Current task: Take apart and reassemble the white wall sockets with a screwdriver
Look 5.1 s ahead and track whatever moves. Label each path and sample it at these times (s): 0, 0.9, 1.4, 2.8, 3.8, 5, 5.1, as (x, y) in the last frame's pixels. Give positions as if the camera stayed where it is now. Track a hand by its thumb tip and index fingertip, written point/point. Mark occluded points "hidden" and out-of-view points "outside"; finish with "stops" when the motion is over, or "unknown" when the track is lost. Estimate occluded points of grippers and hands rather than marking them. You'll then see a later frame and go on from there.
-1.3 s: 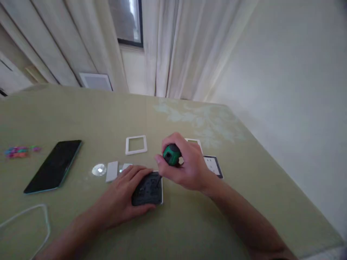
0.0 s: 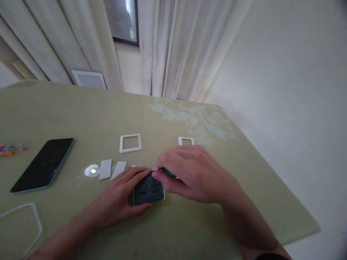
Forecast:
green and black screwdriver: (168, 173) (172, 163) (171, 165) (166, 170) (166, 169) (168, 171) (168, 171)
right hand: (156, 174)/(162, 173) (160, 164)/(164, 159) (159, 165)/(163, 161) (157, 170)/(153, 163) (160, 171)/(150, 163) (162, 174)/(145, 169) (159, 176)/(144, 166)

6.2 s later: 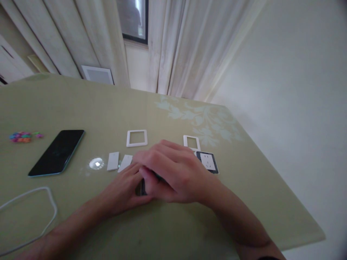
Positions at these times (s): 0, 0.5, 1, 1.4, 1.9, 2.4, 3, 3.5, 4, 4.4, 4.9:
green and black screwdriver: (157, 176) (163, 161) (164, 155) (167, 153) (161, 161) (155, 162) (147, 166) (149, 163) (147, 172) (150, 157) (157, 160)
dark grey switch module: hidden (155, 184) (156, 181) (156, 181) (155, 183) (155, 182) (156, 182) (157, 181) (158, 181) (158, 177) (158, 177)
right hand: (147, 172)/(135, 170) (154, 156)/(144, 154) (160, 146)/(150, 142) (164, 142)/(154, 136) (147, 165)/(145, 148) (138, 174)/(141, 155) (143, 177)/(128, 165) (142, 176)/(133, 154) (149, 180)/(125, 162) (134, 156)/(152, 147) (146, 159)/(163, 154)

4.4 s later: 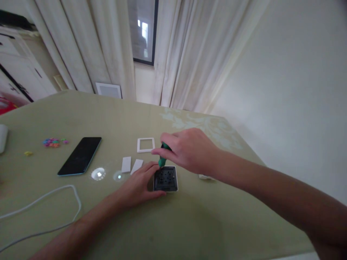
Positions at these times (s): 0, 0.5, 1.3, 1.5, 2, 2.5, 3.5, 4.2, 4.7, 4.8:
green and black screwdriver: (163, 156) (167, 160) (166, 157) hidden hidden hidden (164, 164) (161, 157) (164, 156) (162, 161)
left hand: (162, 189)/(165, 169) (163, 191)/(165, 168) (163, 192)/(165, 167) (161, 190)/(164, 168) (162, 190)/(164, 172) (161, 187)/(163, 174) (161, 175)/(163, 177) (162, 182)/(165, 173) stops
right hand: (152, 155)/(164, 149) (160, 158)/(172, 156) (156, 157)/(164, 152) (157, 164)/(154, 168) (154, 168)/(164, 167) (150, 181)/(161, 182) (154, 158)/(163, 152) (156, 157)/(155, 155) (153, 149)/(162, 145) (155, 153)/(157, 151)

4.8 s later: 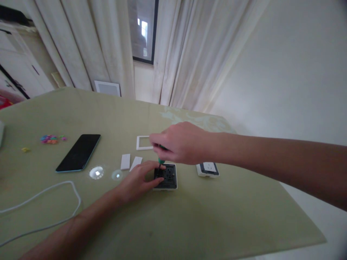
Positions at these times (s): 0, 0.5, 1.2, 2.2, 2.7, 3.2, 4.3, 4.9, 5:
green and black screwdriver: (162, 157) (159, 149) (168, 158) (163, 163) (177, 155) (183, 156) (182, 150) (198, 142) (203, 135)
white plastic back box: (166, 188) (165, 188) (167, 190) (167, 190) (167, 190) (167, 190) (168, 189) (173, 188) (173, 188)
left hand: (161, 177)/(164, 169) (161, 175)/(165, 169) (165, 166)/(162, 165) (165, 169)/(161, 165) (178, 167)/(174, 163) (178, 169)/(181, 170) (180, 172)/(182, 170) (172, 188)/(175, 167) (167, 188)/(171, 171)
right hand: (155, 149)/(157, 147) (150, 157)/(153, 148) (160, 154)/(164, 150) (159, 156)/(157, 152) (173, 145)/(165, 137) (179, 150)/(177, 145) (176, 151)/(181, 147) (189, 143)/(191, 136) (192, 137)/(197, 129)

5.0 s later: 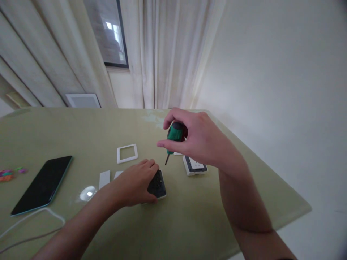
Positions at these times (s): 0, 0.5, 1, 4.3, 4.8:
green and black screwdriver: (174, 138) (190, 125) (189, 124) (149, 145) (149, 145)
dark grey switch module: (155, 185) (154, 185) (156, 192) (135, 149) (134, 151)
white plastic back box: (162, 196) hidden hidden (153, 189) (153, 189)
right hand: (161, 142)/(167, 133) (176, 124)/(185, 121) (175, 122)/(184, 119) (131, 165)/(132, 143) (128, 159)/(131, 143)

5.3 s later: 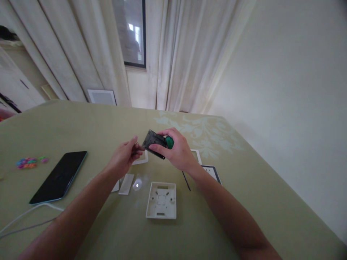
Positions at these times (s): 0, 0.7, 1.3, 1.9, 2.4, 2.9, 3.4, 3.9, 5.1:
green and black screwdriver: (171, 146) (179, 152) (191, 161) (264, 159) (285, 161) (242, 162) (216, 166) (212, 165) (210, 163)
dark grey switch module: (155, 144) (158, 158) stops
white plastic back box: (162, 201) (162, 201) (162, 201) (124, 167) (122, 162) (120, 155) stops
white wall socket with dark rim: (211, 175) (211, 175) (211, 175) (211, 175) (211, 175) (195, 183) (183, 189) stops
left hand: (139, 138)/(138, 142) (140, 152)/(146, 145) (161, 180)/(165, 171) (127, 153)/(129, 156) (143, 145)/(143, 142) (202, 191)/(200, 169) (186, 202)/(186, 177) (188, 202)/(187, 177) (189, 202)/(187, 177)
right hand: (149, 147)/(157, 136) (155, 164)/(158, 154) (186, 132)/(185, 143) (302, 118)/(277, 142) (329, 115)/(286, 141) (248, 135)/(239, 155) (221, 145)/(217, 162) (218, 144)/(214, 160) (206, 152)/(210, 159)

